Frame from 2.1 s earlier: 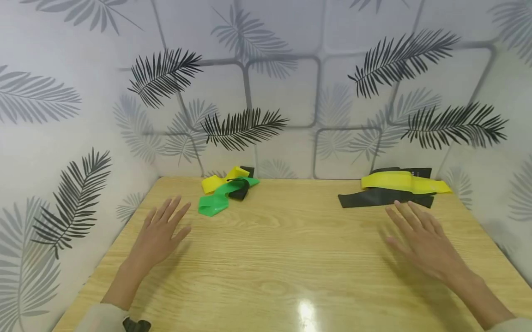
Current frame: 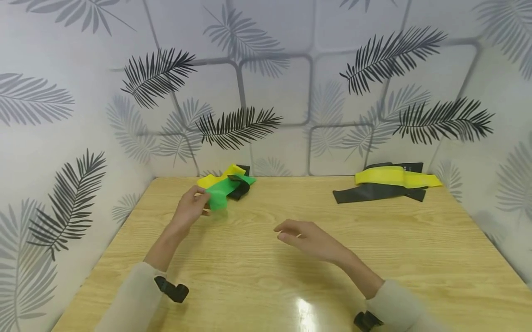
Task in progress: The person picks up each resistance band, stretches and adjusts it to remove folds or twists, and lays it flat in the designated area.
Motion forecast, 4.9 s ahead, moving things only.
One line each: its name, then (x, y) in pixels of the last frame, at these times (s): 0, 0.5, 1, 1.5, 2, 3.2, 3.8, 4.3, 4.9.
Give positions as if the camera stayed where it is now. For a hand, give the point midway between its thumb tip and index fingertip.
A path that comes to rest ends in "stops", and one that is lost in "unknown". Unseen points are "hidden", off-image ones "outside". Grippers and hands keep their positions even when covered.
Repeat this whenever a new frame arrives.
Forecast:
green resistance band: (224, 189) (233, 199) (239, 203) (238, 215) (238, 219) (232, 230) (229, 230) (222, 240) (224, 243)
left hand: (215, 192) (231, 201) (238, 211) (229, 220) (241, 221) (240, 199) (237, 188) (230, 187) (232, 184)
right hand: (277, 228) (250, 218) (246, 212) (244, 227) (239, 235) (245, 242) (236, 258) (228, 282) (230, 295)

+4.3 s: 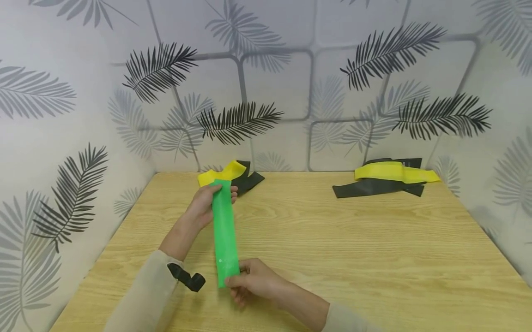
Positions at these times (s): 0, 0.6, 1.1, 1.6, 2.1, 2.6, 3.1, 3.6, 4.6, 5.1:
green resistance band: (224, 233) (227, 236) (230, 242) (231, 244) stops
black resistance band: (247, 181) (247, 181) (247, 181) (247, 181) (247, 181) (247, 181) (247, 181) (248, 178) (271, 187) (271, 198)
left hand: (231, 182) (233, 180) (236, 188) (243, 197) (243, 199) (242, 199) (241, 183) (240, 170) (273, 168) (266, 169)
right hand: (230, 274) (231, 287) (232, 291) (228, 291) (226, 292) (236, 306) (234, 301) (264, 236) (274, 195) (266, 199)

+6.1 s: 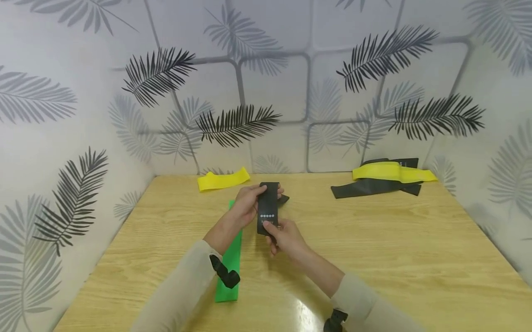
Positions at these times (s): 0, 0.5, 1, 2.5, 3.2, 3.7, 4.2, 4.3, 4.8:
black resistance band: (268, 204) (266, 212) (262, 218) (257, 244) stops
yellow resistance band: (224, 181) (224, 181) (224, 181) (224, 181) (224, 181) (224, 181) (224, 181) (226, 175) (233, 167)
left hand: (272, 183) (269, 179) (266, 176) (257, 193) (257, 197) (256, 194) (256, 175) (256, 177) (232, 158)
right hand: (264, 220) (262, 236) (259, 253) (270, 292) (270, 292) (273, 295) (273, 291) (274, 291) (270, 288)

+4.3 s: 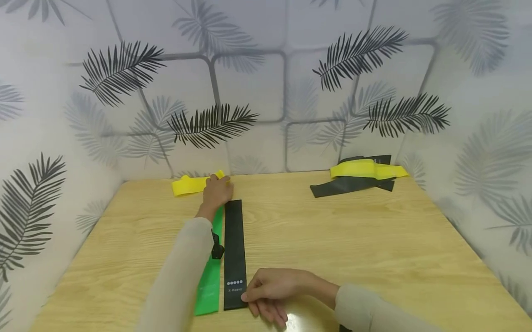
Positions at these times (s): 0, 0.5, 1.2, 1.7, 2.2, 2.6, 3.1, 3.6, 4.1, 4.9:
yellow resistance band: (197, 184) (205, 173) (217, 167) (243, 175) (247, 195) (254, 211) (259, 211) (260, 210) (263, 213) (251, 218)
left hand: (235, 178) (209, 159) (210, 133) (240, 132) (232, 139) (234, 149) (240, 150) (247, 158) (242, 157) (240, 159)
right hand: (255, 297) (251, 295) (257, 210) (251, 182) (250, 202) (243, 207) (247, 207) (250, 210) (253, 213) (256, 238)

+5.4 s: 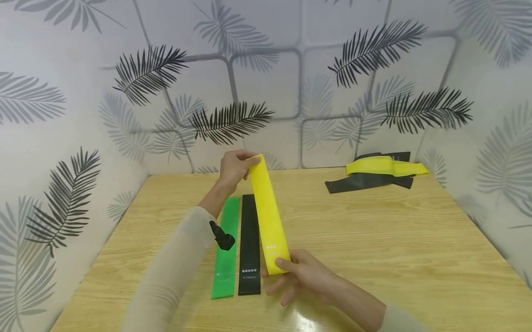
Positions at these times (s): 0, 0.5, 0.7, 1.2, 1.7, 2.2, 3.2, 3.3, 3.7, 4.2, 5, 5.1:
yellow resistance band: (269, 214) (268, 221) (268, 227) (270, 234) (273, 236) (275, 237) (276, 238) (267, 246) stops
black resistance band: (365, 181) (365, 181) (365, 181) (365, 181) (365, 181) (365, 181) (365, 181) (365, 181) (365, 181) (365, 181) (378, 161) (384, 157)
left hand: (260, 159) (266, 171) (268, 179) (271, 190) (268, 193) (270, 192) (275, 202) (274, 203) (280, 207) (289, 222) stops
right hand: (272, 254) (276, 265) (276, 270) (278, 282) (279, 282) (286, 288) (283, 292) (283, 283) (307, 228) (320, 193) (374, 143) (379, 136)

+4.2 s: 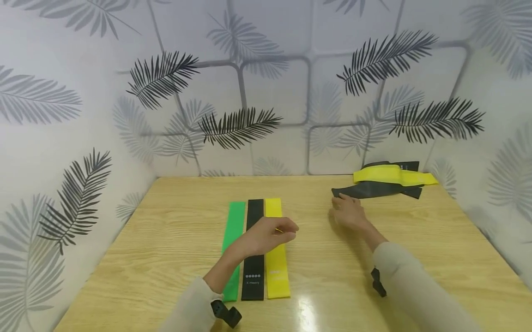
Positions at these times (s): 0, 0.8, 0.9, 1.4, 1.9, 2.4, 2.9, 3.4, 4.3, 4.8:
black resistance band: (372, 189) (387, 168) (393, 165) (386, 162) (337, 175) (315, 190) (322, 196) (326, 207) (309, 232) (301, 242)
left hand: (295, 228) (294, 228) (294, 228) (298, 226) (312, 178) (314, 177) (321, 196) (323, 231) (300, 276) (295, 282)
right hand: (327, 199) (382, 150) (387, 144) (388, 129) (335, 141) (315, 146) (317, 145) (325, 147) (308, 176) (300, 188)

